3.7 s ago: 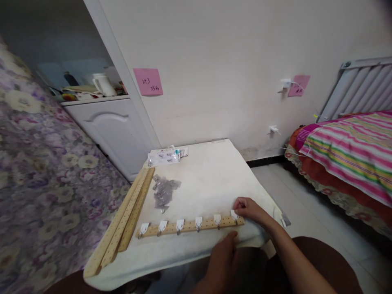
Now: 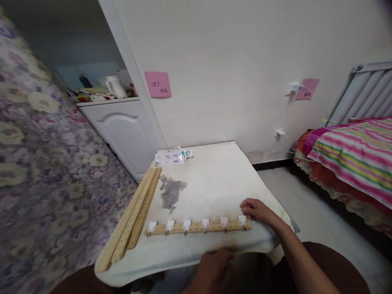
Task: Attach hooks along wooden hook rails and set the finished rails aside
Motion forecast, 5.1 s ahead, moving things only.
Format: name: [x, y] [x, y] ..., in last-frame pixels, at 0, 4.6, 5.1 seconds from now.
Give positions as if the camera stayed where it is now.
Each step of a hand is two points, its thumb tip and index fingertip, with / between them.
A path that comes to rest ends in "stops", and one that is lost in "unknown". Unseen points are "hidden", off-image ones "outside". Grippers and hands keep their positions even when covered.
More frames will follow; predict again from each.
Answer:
right hand: [244, 211]/[243, 211] [253, 160]/[255, 162] [219, 219]/[216, 221]

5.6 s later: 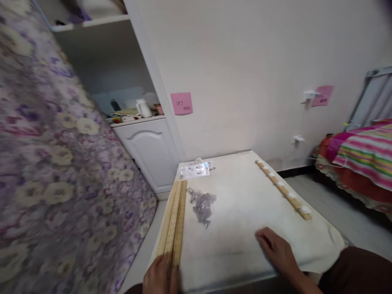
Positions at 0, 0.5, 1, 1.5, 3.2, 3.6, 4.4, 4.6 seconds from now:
dotted wooden rail: [180, 221] [180, 221] [180, 221] [179, 225] [231, 247] [236, 236] stops
left hand: [173, 270]/[169, 255] [173, 272]/[172, 261] [174, 270]/[173, 263] [173, 271]/[172, 265] [182, 255]/[180, 250] [194, 241]/[189, 241] unknown
right hand: [260, 238]/[258, 240] [259, 243]/[258, 241] [215, 251]/[214, 250] [183, 268]/[184, 263] [278, 235]/[278, 239] [279, 226]/[275, 220] [280, 232]/[277, 223] [280, 230]/[278, 223]

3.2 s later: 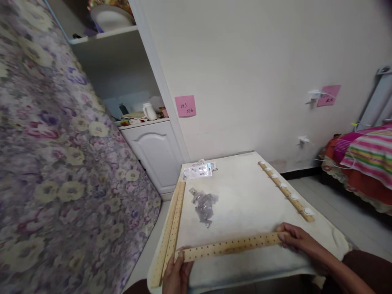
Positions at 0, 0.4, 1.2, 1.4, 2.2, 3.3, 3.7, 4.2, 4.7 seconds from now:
dotted wooden rail: [232, 246] [238, 236] [238, 237] [238, 237] stops
clear adhesive hook: [208, 223] [208, 223] [208, 223] [208, 223] [207, 224] [208, 242] [207, 253] [211, 259] [213, 258]
left hand: [184, 253]/[182, 248] [195, 240]/[192, 239] unknown
right hand: [279, 236]/[279, 240] [281, 227]/[278, 222] [282, 233]/[279, 224] [282, 232]/[281, 224] [211, 234]/[204, 230] [216, 243]/[211, 238] [214, 253]/[212, 251] [213, 257]/[210, 246] [216, 251]/[213, 245]

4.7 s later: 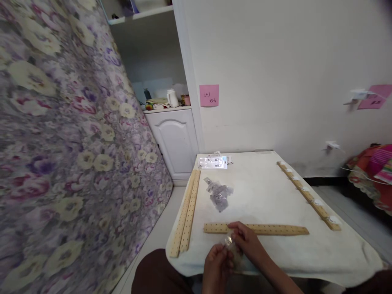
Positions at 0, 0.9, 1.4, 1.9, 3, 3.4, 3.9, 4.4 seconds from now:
clear adhesive hook: [229, 241] [207, 230] [207, 230] [207, 229] stops
left hand: [229, 247]/[225, 251] [208, 238]/[204, 234] [207, 234]/[207, 233] [207, 231]/[207, 236] [207, 239]/[210, 232] [206, 240]/[211, 234] [206, 239]/[211, 233] [205, 239]/[207, 232]
right hand: [232, 235]/[229, 230] [210, 220]/[204, 220] [210, 220]/[203, 219] [210, 220]/[204, 219] [211, 220]/[205, 219] [212, 224]/[205, 219] [211, 225]/[205, 219] [212, 219]/[206, 216]

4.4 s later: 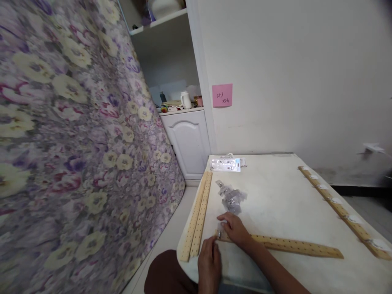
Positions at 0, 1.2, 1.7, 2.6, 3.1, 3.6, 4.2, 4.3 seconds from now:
clear adhesive hook: hidden [235, 212] [234, 211] [248, 232] [248, 253] [250, 265] [246, 263] [246, 262]
left hand: [217, 245]/[219, 238] [219, 249]/[222, 248] [219, 249]/[223, 249] [236, 252]/[233, 245] [248, 256]/[242, 248] [248, 260]/[245, 254] [243, 259]/[239, 255] [244, 259]/[239, 253]
right hand: [224, 224]/[218, 221] [261, 246]/[254, 236] [237, 221]/[232, 211] [253, 228]/[252, 225] [253, 246]/[249, 243] [256, 254]/[249, 252] [253, 258]/[250, 255] [253, 257]/[251, 252]

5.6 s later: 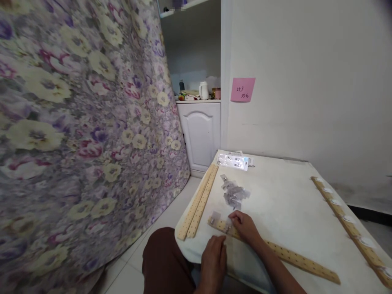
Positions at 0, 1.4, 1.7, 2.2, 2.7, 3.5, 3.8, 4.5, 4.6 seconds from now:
left hand: [225, 245]/[229, 238] [222, 230]/[225, 235] [221, 232]/[224, 235] [222, 241]/[227, 239] [220, 245]/[227, 233] stops

